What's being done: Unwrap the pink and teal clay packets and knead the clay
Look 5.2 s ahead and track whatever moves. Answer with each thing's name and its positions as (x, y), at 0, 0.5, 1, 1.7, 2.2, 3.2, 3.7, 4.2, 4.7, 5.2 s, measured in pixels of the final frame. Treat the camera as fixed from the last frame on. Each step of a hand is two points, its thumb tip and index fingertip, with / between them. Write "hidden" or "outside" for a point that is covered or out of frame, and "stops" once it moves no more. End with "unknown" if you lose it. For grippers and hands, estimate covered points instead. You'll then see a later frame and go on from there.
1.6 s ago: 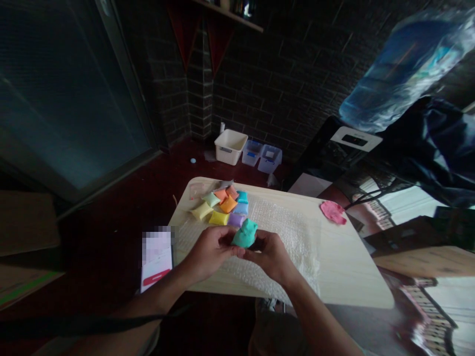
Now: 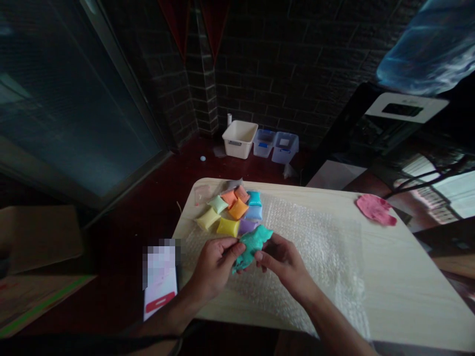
teal clay packet: (252, 246) (254, 242) (249, 237) (249, 244) (247, 246) (249, 261) (250, 258) (250, 260) (252, 263) (250, 267)
left hand: (249, 244)/(245, 262) (253, 254)/(253, 255) (251, 249)/(251, 247) (252, 252)/(251, 244) (257, 259)/(252, 245) (256, 274)/(260, 274) (262, 269)/(258, 266) (263, 276)/(256, 273) (263, 282)/(259, 273) (263, 283)/(259, 268)
right hand: (254, 254)/(258, 251) (262, 255)/(256, 240) (260, 261)/(254, 244) (258, 255)/(256, 251) (253, 257)/(256, 260) (260, 250)/(252, 248) (268, 250)/(257, 240) (265, 260)/(261, 251) (277, 252)/(267, 244) (281, 247)/(270, 245)

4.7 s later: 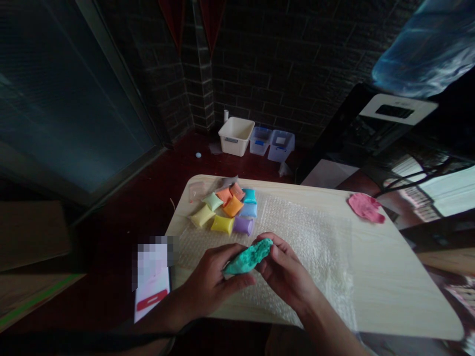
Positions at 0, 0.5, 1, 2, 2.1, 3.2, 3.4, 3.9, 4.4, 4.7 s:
teal clay packet: (246, 259) (244, 263) (242, 264) (239, 262) (236, 255) (239, 251) (238, 250) (236, 246) (238, 246) (232, 242)
lump of teal clay: hidden (266, 247) (268, 251) (269, 251) (269, 247) (270, 264) (269, 264) (270, 259) stops
left hand: (257, 278)/(253, 269) (256, 279)/(253, 264) (252, 277)/(253, 259) (251, 272)/(251, 258) (248, 265)/(247, 254) (248, 250)/(242, 234) (252, 261)/(240, 234) (247, 251)/(240, 233) (251, 253)/(247, 246) (245, 248)/(241, 243)
right hand: (271, 248)/(261, 240) (275, 243)/(264, 241) (281, 253)/(265, 239) (268, 252)/(264, 241) (269, 246)/(265, 239) (251, 258)/(248, 247) (249, 259)/(246, 246) (251, 254)/(251, 258) (255, 256)/(250, 261) (257, 249)/(258, 248)

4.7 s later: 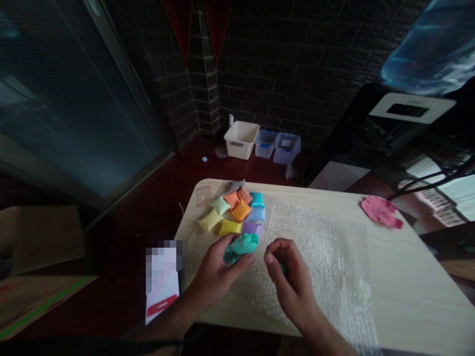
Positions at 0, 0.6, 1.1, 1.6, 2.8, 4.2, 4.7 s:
teal clay packet: (242, 247) (246, 252) (246, 255) (245, 256) (247, 260) (249, 265) (252, 247)
lump of teal clay: (283, 267) (277, 240) (270, 252) (271, 254) (272, 260) (270, 267) (281, 258)
left hand: (256, 254)/(251, 248) (253, 260)/(254, 243) (255, 267)/(255, 243) (255, 264)/(252, 243) (261, 272)/(257, 249) (252, 250)/(248, 262) (249, 253)/(248, 243)
right hand: (268, 255)/(269, 254) (278, 245)/(275, 231) (259, 261)/(258, 240) (260, 265)/(259, 244) (260, 268)/(258, 253) (257, 267)/(252, 258) (265, 255)/(264, 249)

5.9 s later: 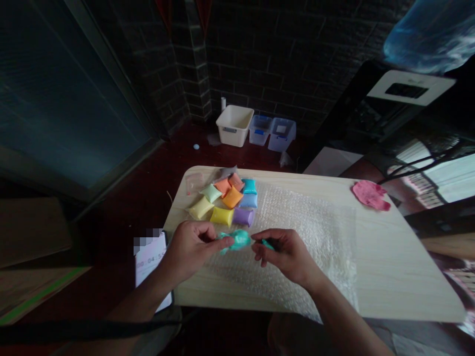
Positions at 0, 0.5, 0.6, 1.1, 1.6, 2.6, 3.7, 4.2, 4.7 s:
teal clay packet: (237, 240) (245, 236) (250, 239) (244, 244) (245, 244) (242, 250) (242, 266) (238, 274) (241, 263)
lump of teal clay: (267, 245) (267, 245) (266, 249) (265, 247) (271, 248) hidden (267, 266) (264, 271) (265, 261)
left hand: (233, 240)/(214, 250) (232, 248)/(240, 254) (234, 255)/(247, 260) (247, 254)/(246, 230) (240, 251)/(250, 234) (250, 262)/(250, 240) (245, 272)/(237, 265) (240, 279)/(236, 271) (246, 259)/(237, 259)
right hand: (252, 248)/(249, 242) (264, 225)/(252, 233) (259, 233)/(252, 241) (244, 253)/(243, 240) (251, 246)/(250, 238) (247, 245)/(248, 250) (241, 280)/(240, 266) (243, 285)/(241, 275) (241, 272)/(241, 262)

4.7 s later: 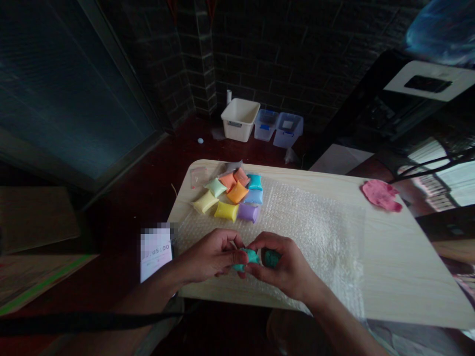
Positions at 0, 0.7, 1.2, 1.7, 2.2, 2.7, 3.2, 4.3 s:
teal clay packet: (246, 259) (247, 238) (245, 243) (248, 237) (249, 227) (251, 238) (252, 236) (250, 254)
lump of teal clay: (271, 258) (276, 247) (271, 253) (278, 244) (277, 246) (272, 255) (272, 251) hidden
left hand: (252, 255)/(242, 255) (243, 236)/(234, 246) (240, 234)/(227, 251) (240, 233)/(228, 246) (233, 228)/(231, 228) (234, 238)/(240, 236) (239, 242)/(241, 226) (257, 261)/(252, 248)
right hand: (246, 268)/(246, 258) (253, 245)/(248, 239) (249, 254)/(251, 244) (259, 237)/(254, 230) (270, 225)/(260, 222) (262, 229)/(259, 251) (260, 232)/(264, 251) (250, 248)/(250, 239)

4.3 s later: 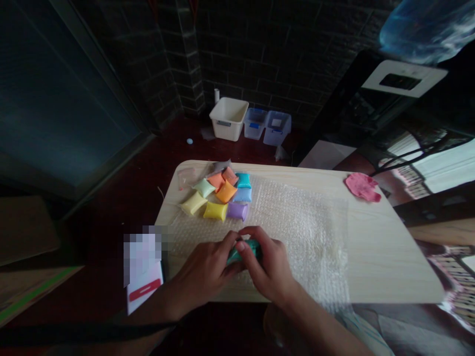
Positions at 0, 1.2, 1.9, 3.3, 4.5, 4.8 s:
teal clay packet: (239, 252) (238, 233) (238, 240) (233, 237) (232, 232) (233, 238)
lump of teal clay: hidden (256, 246) (263, 241) (264, 243) (268, 237) (265, 244)
left hand: (246, 258)/(242, 246) (235, 237)/(229, 248) (235, 248)/(230, 242) (229, 225)/(226, 233) (229, 244)/(226, 220) (226, 248)/(230, 229)
right hand: (238, 246)/(239, 237) (246, 227)/(242, 233) (242, 243)/(240, 236) (241, 242)/(242, 236) (246, 236)/(242, 227) (241, 248)/(239, 231)

